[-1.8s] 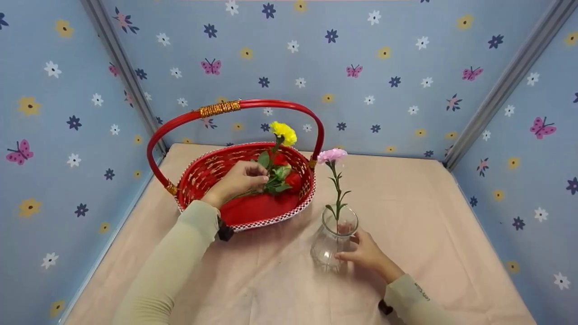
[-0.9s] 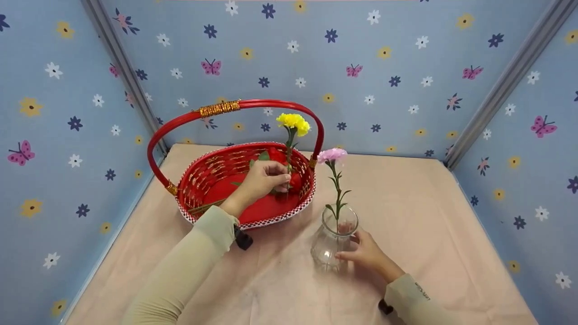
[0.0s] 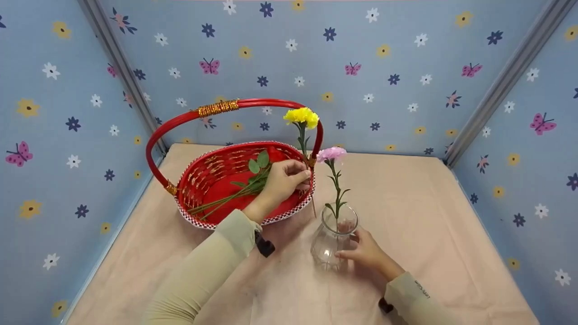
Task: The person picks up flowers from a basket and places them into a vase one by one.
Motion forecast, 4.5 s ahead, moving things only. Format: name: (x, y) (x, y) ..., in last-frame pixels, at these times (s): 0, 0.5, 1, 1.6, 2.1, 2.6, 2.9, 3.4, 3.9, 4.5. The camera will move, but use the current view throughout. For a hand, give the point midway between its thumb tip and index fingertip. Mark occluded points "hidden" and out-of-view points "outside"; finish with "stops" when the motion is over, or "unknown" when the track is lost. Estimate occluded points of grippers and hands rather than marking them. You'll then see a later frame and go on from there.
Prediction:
yellow carnation: (303, 144) (306, 147) (311, 159) (312, 168) (313, 173) (316, 177) (326, 180) (335, 188) stops
left hand: (304, 169) (310, 171) (312, 177) (313, 183) (314, 186) (315, 188) (322, 189) (329, 194) (320, 195) (300, 192)

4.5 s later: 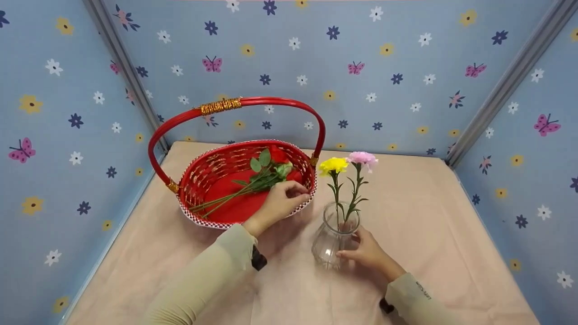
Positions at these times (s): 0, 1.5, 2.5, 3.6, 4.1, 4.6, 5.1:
left hand: (302, 191) (256, 188) (239, 190) (230, 195) (228, 196) (232, 194) (235, 196)

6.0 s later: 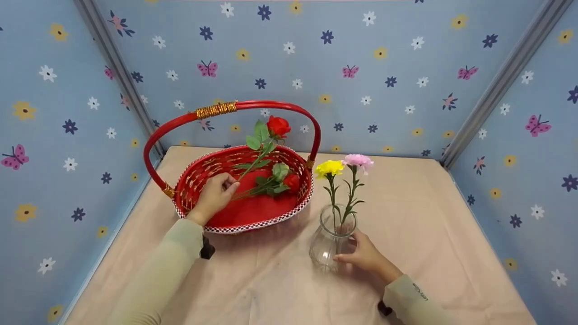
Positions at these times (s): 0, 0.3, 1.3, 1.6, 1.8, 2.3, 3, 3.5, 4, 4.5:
red rose: (261, 153) (263, 154) (279, 166) (285, 169) (288, 169) (293, 166) (305, 155) (306, 148) (301, 137) (296, 131)
left hand: (232, 182) (233, 181) (243, 188) (247, 191) (250, 193) (261, 196) (281, 189) (289, 185) (294, 179) (300, 170)

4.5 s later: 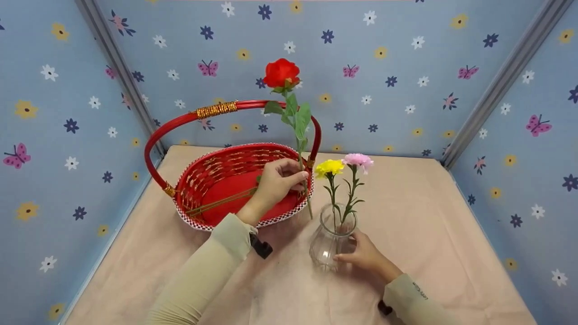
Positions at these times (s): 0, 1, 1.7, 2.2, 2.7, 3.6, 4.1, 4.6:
red rose: (296, 130) (303, 143) (306, 163) (305, 167) (308, 175) (314, 187) stops
left hand: (300, 169) (311, 180) (314, 193) (313, 186) (311, 184) (316, 198) (307, 201) (293, 197)

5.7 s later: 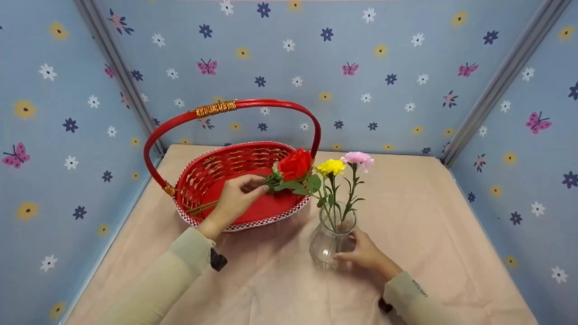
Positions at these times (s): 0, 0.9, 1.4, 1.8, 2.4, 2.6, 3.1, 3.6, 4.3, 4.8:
red rose: (272, 188) (272, 188) (272, 188) (272, 188) (272, 188) (272, 188) (269, 189) (272, 191) (271, 185) (266, 173)
left hand: (262, 180) (243, 182) (231, 188) (227, 195) (223, 200) (223, 201) (224, 203) (227, 201) (228, 197) (226, 187)

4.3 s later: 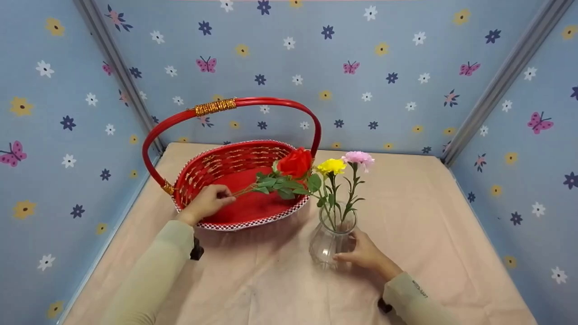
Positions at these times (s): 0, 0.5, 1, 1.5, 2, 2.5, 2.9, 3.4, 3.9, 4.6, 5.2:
red rose: (271, 184) (265, 172) (265, 157) (274, 169) (284, 152) (292, 146) (285, 135) (276, 131) (266, 136) (254, 142) (279, 135)
left hand: (227, 196) (225, 186) (228, 180) (239, 185) (248, 180) (256, 173) (257, 171) (261, 175) (270, 182) (281, 183) (301, 179)

